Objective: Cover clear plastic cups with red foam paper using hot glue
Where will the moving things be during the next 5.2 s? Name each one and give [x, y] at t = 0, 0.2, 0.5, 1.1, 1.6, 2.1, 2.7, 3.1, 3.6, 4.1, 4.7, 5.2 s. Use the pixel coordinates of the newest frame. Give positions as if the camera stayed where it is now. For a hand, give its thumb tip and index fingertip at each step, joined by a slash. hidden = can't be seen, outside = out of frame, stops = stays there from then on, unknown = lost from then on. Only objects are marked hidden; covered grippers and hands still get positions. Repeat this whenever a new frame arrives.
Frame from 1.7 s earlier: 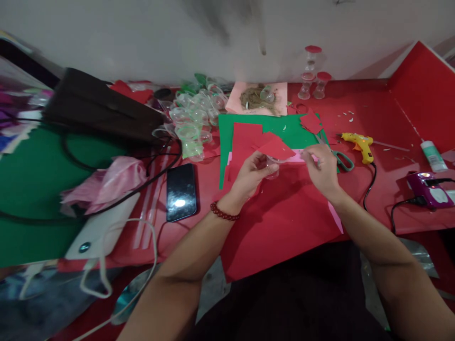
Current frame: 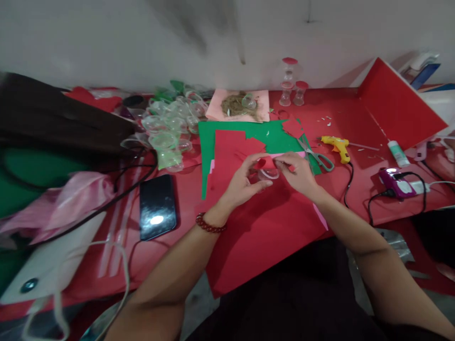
clear hourglass-shaped plastic cup: [268, 173] [262, 173] [259, 174] [253, 165] [248, 168] [254, 173] [258, 174] [258, 174] [255, 174] [253, 172] stops
small red foam piece: [267, 162] [256, 154] stops
yellow hot glue gun: [339, 146] [339, 146] [338, 144] [345, 118] [295, 158] stops
left hand: [273, 182]/[265, 156] [271, 178]/[263, 158] [270, 174]/[261, 155] [253, 156]/[249, 157] [255, 164]/[249, 157] [262, 175]/[257, 164] [264, 179]/[262, 164] [265, 179]/[263, 165] [264, 178]/[262, 163] [262, 175]/[259, 157] [258, 170]/[252, 163] [257, 170]/[252, 159]
right hand: [272, 163]/[267, 166] [292, 149]/[289, 150] [336, 151]/[344, 150] [333, 133]/[340, 131] [284, 171]/[289, 165] [281, 175]/[285, 170] [279, 175]/[289, 174] [278, 179]/[287, 174] [279, 179]/[287, 174] [279, 178]/[289, 174] [279, 178]/[291, 174] [280, 175]/[286, 171]

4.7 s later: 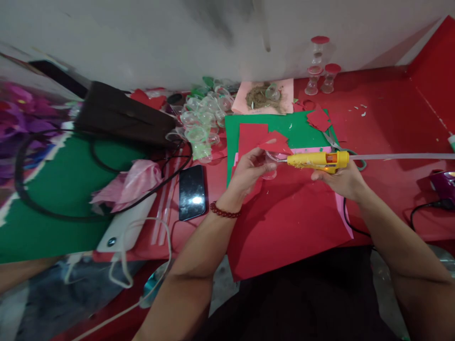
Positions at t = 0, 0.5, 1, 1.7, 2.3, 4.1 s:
clear hourglass-shaped plastic cup: [272, 165] [272, 165] [271, 163] [271, 163] [270, 163] [284, 169]
yellow hot glue gun: [321, 161] [321, 159] [324, 157] [325, 154] [323, 155] [377, 141]
left hand: [280, 165]/[273, 158] [278, 165]/[274, 154] [276, 163]/[270, 153] [275, 163]/[269, 154] [275, 163]/[268, 154] [289, 169]/[280, 163]
right hand: [301, 176]/[314, 172] [302, 172]/[309, 168] [303, 171]/[310, 165] [304, 167]/[310, 158] [302, 168]/[311, 159] [370, 142]/[379, 147]

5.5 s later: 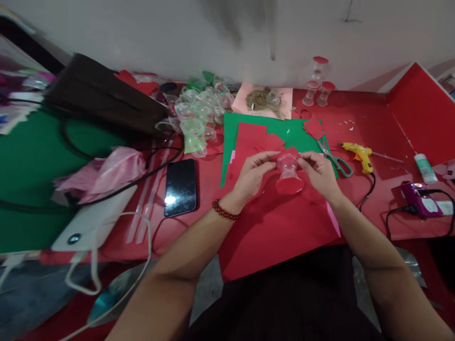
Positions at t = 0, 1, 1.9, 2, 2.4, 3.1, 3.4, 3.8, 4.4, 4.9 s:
clear hourglass-shaped plastic cup: [288, 173] [288, 179] [285, 170] [283, 170] [282, 159] [284, 172] [286, 177] [285, 177] [287, 181] [289, 189]
small red foam piece: [288, 157] [288, 166] [290, 157] [291, 157] [293, 162] [290, 158] [291, 159] [290, 161] [289, 167] [290, 173]
left hand: [279, 165]/[280, 154] [279, 172]/[282, 149] [286, 169]/[280, 160] [286, 168]/[279, 160] [283, 164]/[278, 159] [284, 166]/[279, 152] [284, 171]/[284, 153] [282, 168]/[280, 149] [280, 169]/[282, 148] [281, 178]/[288, 148]
right hand: [297, 160]/[296, 162] [297, 169]/[297, 169] [294, 165]/[297, 170] [291, 165]/[297, 171] [294, 160]/[296, 168] [296, 165]/[299, 173] [300, 165]/[297, 167] [298, 167]/[300, 170] [299, 170]/[299, 171] [296, 176]/[296, 175]

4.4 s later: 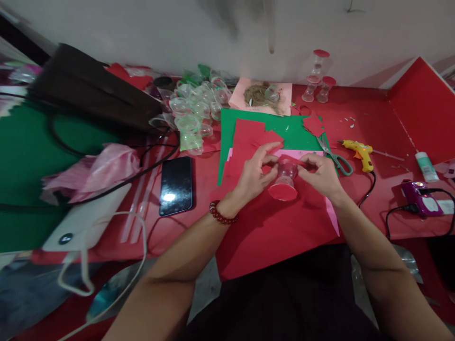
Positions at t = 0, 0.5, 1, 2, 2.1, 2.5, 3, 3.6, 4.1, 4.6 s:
clear hourglass-shaped plastic cup: [285, 180] [287, 188] [292, 175] [289, 167] [287, 166] [287, 162] stops
small red foam piece: [287, 166] [288, 172] [293, 165] [290, 153] stops
left hand: [279, 168]/[280, 145] [279, 176]/[287, 146] [282, 162]/[284, 147] [283, 181]/[283, 142] [283, 180]/[283, 141] [283, 184]/[281, 147] [284, 186]/[284, 151] [281, 191]/[281, 147] [286, 187]/[284, 148] [283, 183]/[283, 145]
right hand: [298, 169]/[298, 169] [295, 174]/[294, 174] [298, 160]/[303, 166] [299, 156]/[300, 160] [294, 163]/[295, 151] [282, 185]/[293, 142] [281, 181]/[291, 151] [282, 183]/[292, 154] [282, 182]/[292, 150] [281, 180]/[295, 147]

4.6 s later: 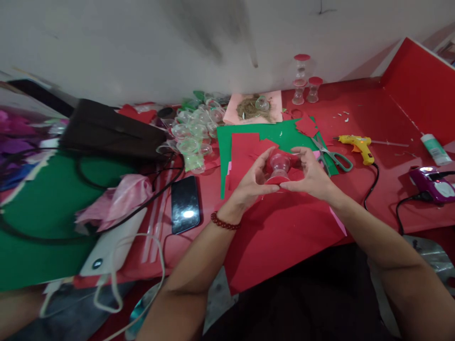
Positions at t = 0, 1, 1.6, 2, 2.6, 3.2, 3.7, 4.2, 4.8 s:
clear hourglass-shaped plastic cup: [279, 169] [279, 166] [259, 156] [254, 151] [256, 151] [258, 158] [254, 151] [260, 158] [258, 154]
small red foam piece: [281, 158] [281, 157] [270, 148] [264, 145] [267, 150] [268, 148] [267, 152] stops
green-handled scissors: [331, 155] [331, 155] [325, 155] [324, 141] [309, 144] [292, 158] [298, 153] stops
left hand: [280, 188]/[276, 151] [279, 182]/[273, 155] [257, 162]/[255, 163] [246, 156]/[247, 158] [249, 151]/[247, 154] [249, 162]/[248, 152] [235, 146]/[252, 148] [247, 146]/[259, 154] [243, 145]/[255, 149]
right hand: [277, 186]/[288, 151] [274, 182]/[282, 159] [323, 164]/[328, 154] [321, 155]/[325, 140] [299, 153]/[306, 145] [282, 174]/[291, 156] [284, 170]/[296, 154] [285, 167]/[298, 155] [284, 166]/[296, 159]

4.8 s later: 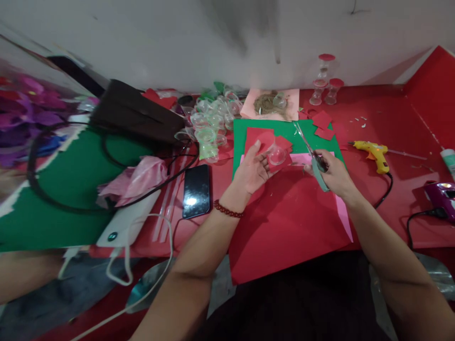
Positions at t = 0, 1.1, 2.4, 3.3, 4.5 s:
clear hourglass-shaped plastic cup: [272, 151] [272, 152] [271, 146] [287, 162] [292, 170]
small red foam piece: [280, 153] [283, 145] [283, 149] [301, 159] [307, 166]
green-handled scissors: [313, 155] [305, 164] [324, 149] [336, 172] [336, 172]
left hand: [259, 140]/[270, 146] [264, 153]/[259, 151] [263, 148]/[260, 151] [280, 163]/[282, 153] [284, 173]/[292, 157]
right hand: [298, 166]/[309, 159] [293, 174]/[297, 161] [312, 153]/[316, 156] [306, 162]/[309, 172] [310, 154]/[308, 162]

